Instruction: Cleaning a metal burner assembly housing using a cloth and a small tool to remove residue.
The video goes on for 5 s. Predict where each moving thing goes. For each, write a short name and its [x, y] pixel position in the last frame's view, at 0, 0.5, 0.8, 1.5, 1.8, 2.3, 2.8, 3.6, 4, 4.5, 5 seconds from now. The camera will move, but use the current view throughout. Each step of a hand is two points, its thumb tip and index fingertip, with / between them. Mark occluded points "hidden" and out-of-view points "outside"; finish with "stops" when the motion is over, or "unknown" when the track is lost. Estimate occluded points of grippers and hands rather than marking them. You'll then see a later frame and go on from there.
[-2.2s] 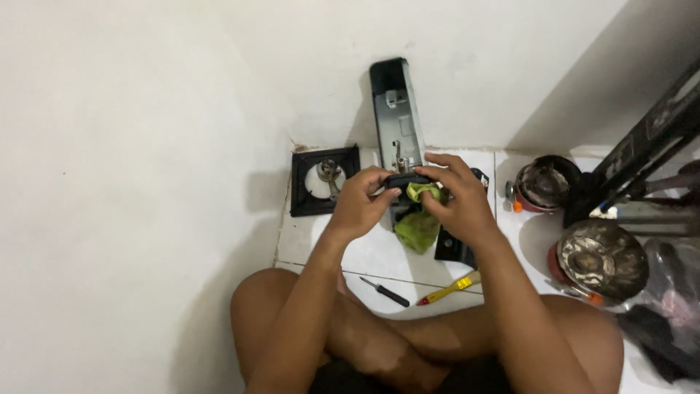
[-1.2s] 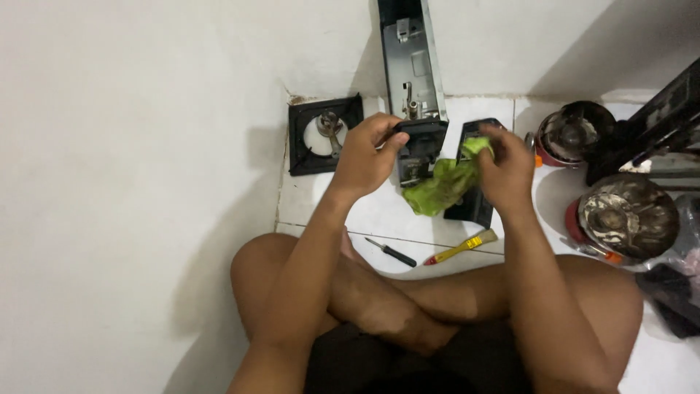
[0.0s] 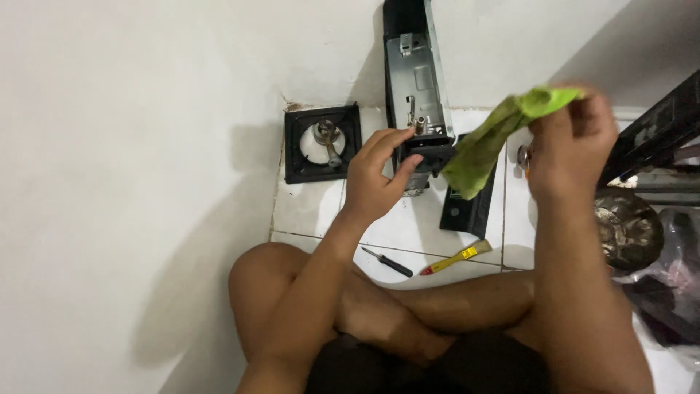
green cleaning cloth: [489, 138] [470, 171] [435, 154] [444, 182] [443, 176] [447, 173] [480, 117] [420, 91] [423, 80] [408, 46] [427, 97]
black and silver metal stove housing: [417, 96] [409, 93] [406, 90] [412, 94] [414, 95] [411, 93] [412, 93] [401, 71] [398, 75] [408, 90] [404, 71]
left hand: [419, 160]/[413, 131] [414, 144]/[412, 121] [420, 138]/[413, 113] [420, 131]/[417, 113] [406, 121]/[409, 113] [412, 127]/[421, 120] [428, 136]/[421, 109] [420, 127]/[420, 111] [424, 125]/[428, 120] [422, 134]/[425, 126] [427, 126]/[429, 129]
right hand: [543, 96]/[549, 92] [434, 118]/[438, 108] [421, 121]/[429, 115] [423, 116]/[431, 106] [432, 113]/[430, 101] [433, 113]/[438, 107] [520, 49]/[535, 48] [460, 83]/[469, 83] [430, 86]/[448, 81] [422, 6]/[437, 8] [436, 98]/[455, 101]

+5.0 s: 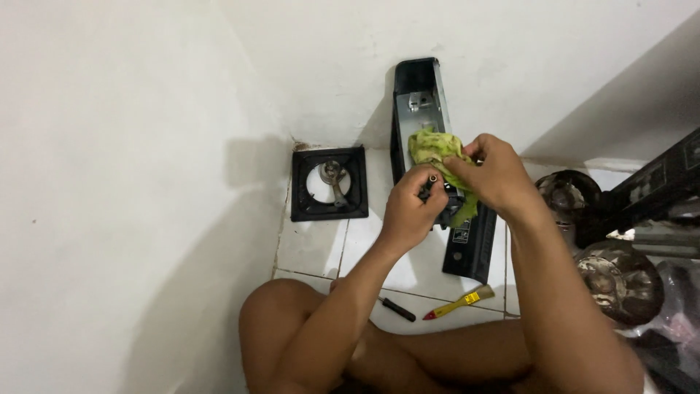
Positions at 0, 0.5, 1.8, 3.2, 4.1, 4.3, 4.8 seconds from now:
green cleaning cloth: [440, 153] [418, 104] [488, 228] [550, 156] [466, 213] [496, 184] [445, 229]
black and silver metal stove housing: [421, 134] [420, 146] [429, 142] [479, 180] [470, 171] [491, 181] [463, 172]
left hand: [441, 184]/[443, 186] [443, 186]/[441, 184] [464, 170]/[433, 167] [465, 203]/[446, 203] [454, 199]/[434, 198] [473, 212]/[452, 214] [446, 179]/[430, 201]
right hand: [449, 155]/[465, 158] [436, 74]/[447, 82] [502, 203]/[493, 216] [575, 158]/[573, 153] [498, 187]/[499, 182] [506, 179]/[506, 175] [448, 208]/[449, 204]

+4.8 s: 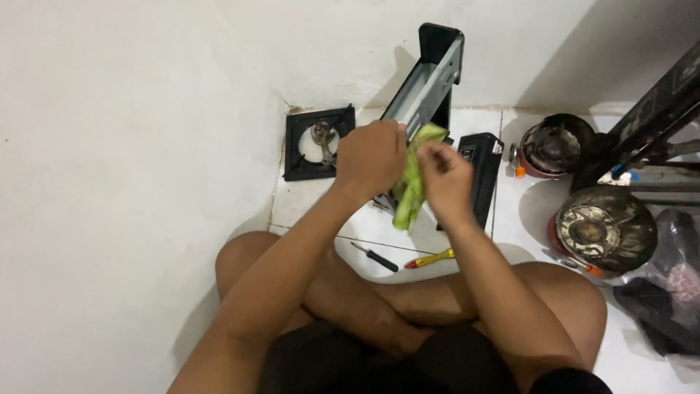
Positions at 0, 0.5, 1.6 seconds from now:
right hand: [415, 155]/[415, 151] [411, 165]/[408, 162] [414, 174]/[412, 168]

